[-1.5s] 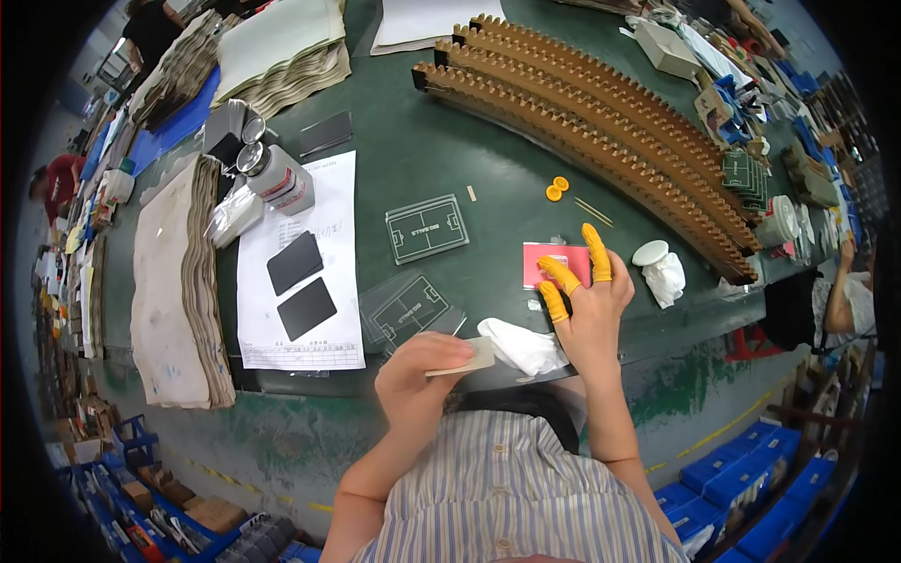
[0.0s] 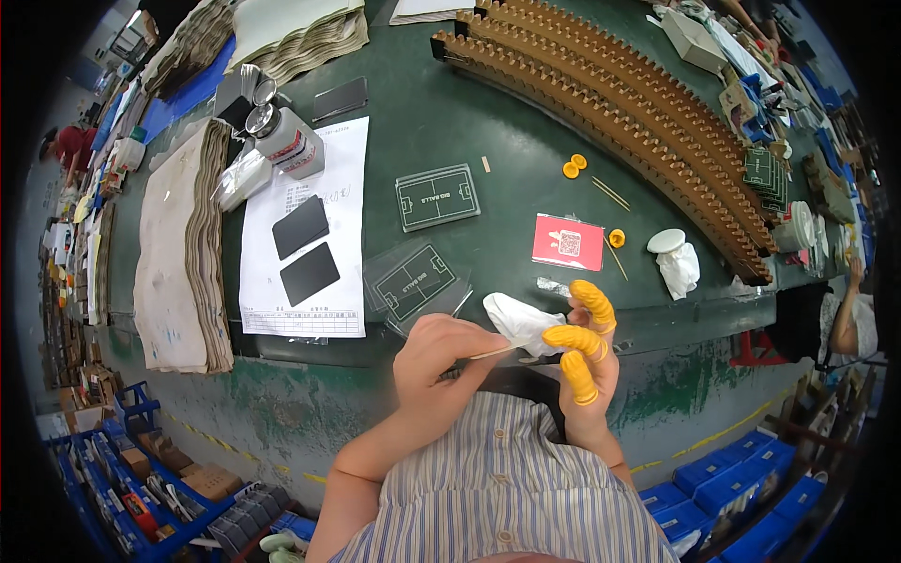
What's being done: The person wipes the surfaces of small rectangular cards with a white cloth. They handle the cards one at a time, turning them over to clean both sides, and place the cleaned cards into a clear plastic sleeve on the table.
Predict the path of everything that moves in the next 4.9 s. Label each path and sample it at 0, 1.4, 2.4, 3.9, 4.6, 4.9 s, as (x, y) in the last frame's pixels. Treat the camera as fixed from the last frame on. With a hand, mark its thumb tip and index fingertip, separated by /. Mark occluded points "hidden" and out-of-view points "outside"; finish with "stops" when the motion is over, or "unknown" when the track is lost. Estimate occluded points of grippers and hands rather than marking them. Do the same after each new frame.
small pale rectangular card: (483, 355) (477, 336) (471, 343) (475, 347) (461, 346) (461, 347)
wooden toothpick: (615, 259) (610, 252) (570, 246) (521, 350) (511, 354) (511, 354)
left hand: (496, 353)/(497, 343) (479, 347)/(471, 334) (479, 349)/(475, 339) (478, 355)/(474, 351) (469, 357)/(457, 352) (468, 356)/(457, 353)
right hand: (564, 358)/(550, 331) (636, 268)/(637, 258) (574, 256)/(582, 248) (528, 366)/(539, 350) (514, 369)/(527, 355) (513, 371)/(525, 356)

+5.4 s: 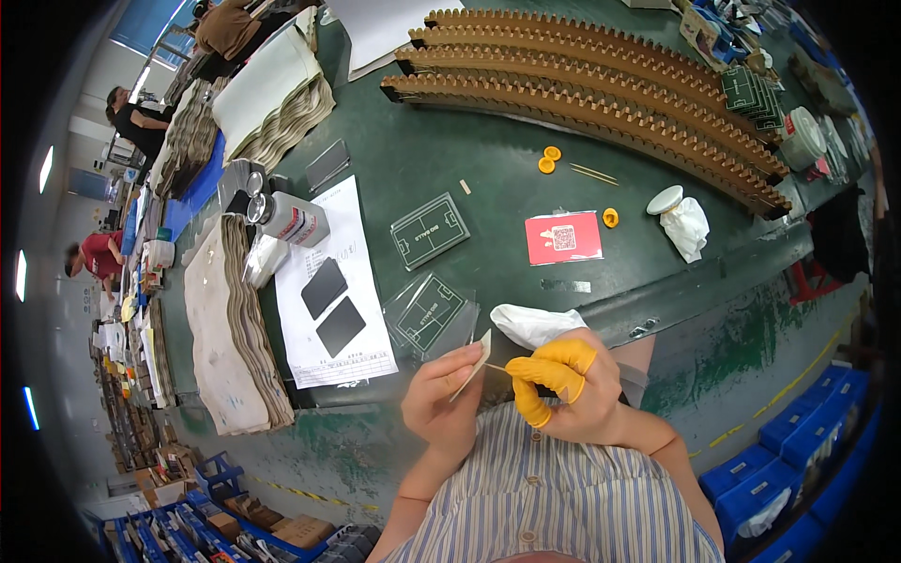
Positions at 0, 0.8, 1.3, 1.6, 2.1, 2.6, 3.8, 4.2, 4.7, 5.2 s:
small pale rectangular card: (473, 365) (469, 354) (470, 356) (472, 357) (480, 362) (479, 367) (458, 363) (454, 357) (455, 362) (461, 368)
wooden toothpick: (498, 369) hidden hidden hidden (609, 242) stops
left hand: (483, 371)/(467, 372) (472, 366)/(457, 359) (473, 365)/(456, 358) (477, 367)/(461, 358) (490, 371)/(476, 361) (491, 376)/(476, 367) (465, 367)/(446, 365) (464, 363)/(445, 357) (462, 366)/(444, 363) (471, 374)/(462, 363)
right hand: (524, 378)/(525, 363) (564, 261)/(561, 238) (561, 263)/(559, 239) (568, 261)/(565, 233) (537, 378)/(528, 354) (521, 381)/(511, 356) (502, 380)/(486, 347) (492, 381)/(470, 348) (506, 379)/(496, 347) (504, 377)/(488, 357)

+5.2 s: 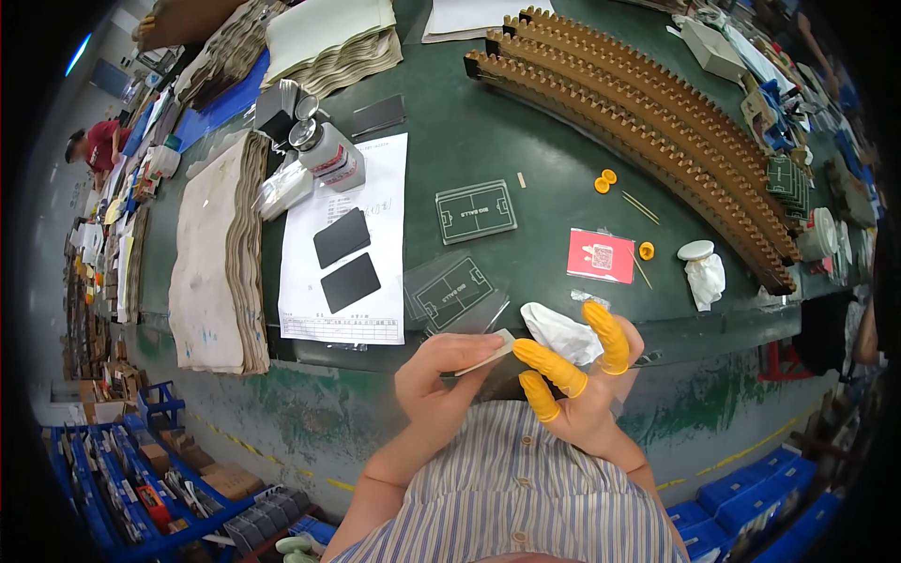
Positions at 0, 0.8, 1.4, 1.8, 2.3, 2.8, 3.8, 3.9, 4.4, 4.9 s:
small pale rectangular card: (486, 355) (484, 354) (478, 354) (479, 353) (480, 353) (481, 352) (483, 341) (486, 339) (506, 357) (525, 355)
left hand: (491, 363)/(490, 350) (488, 362)/(488, 350) (483, 358)/(476, 352) (483, 359)/(476, 353) (483, 360)/(475, 354) (484, 360)/(481, 350) (486, 354)/(479, 346) (490, 354)/(485, 345) (503, 360)/(473, 311) (515, 360)/(516, 352)
right hand: (526, 373)/(522, 350) (515, 377)/(515, 352) (517, 378)/(514, 349) (519, 377)/(517, 349) (518, 379)/(518, 349) (516, 374)/(511, 352) (533, 374)/(603, 307) (534, 379)/(622, 312) (520, 386)/(532, 345) (542, 373)/(576, 335)

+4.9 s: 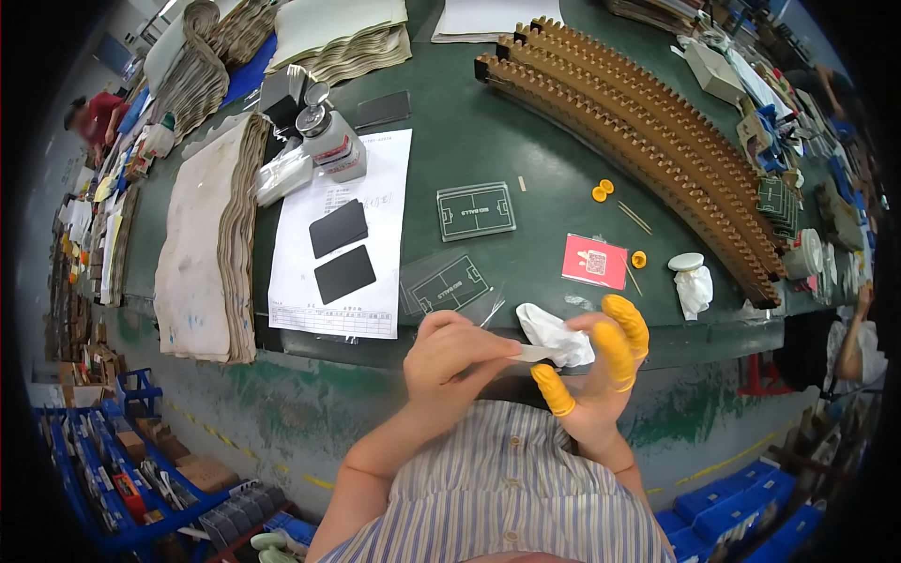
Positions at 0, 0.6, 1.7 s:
right hand: (537, 371)/(574, 334) (533, 375)/(542, 363) (577, 289)/(593, 263)

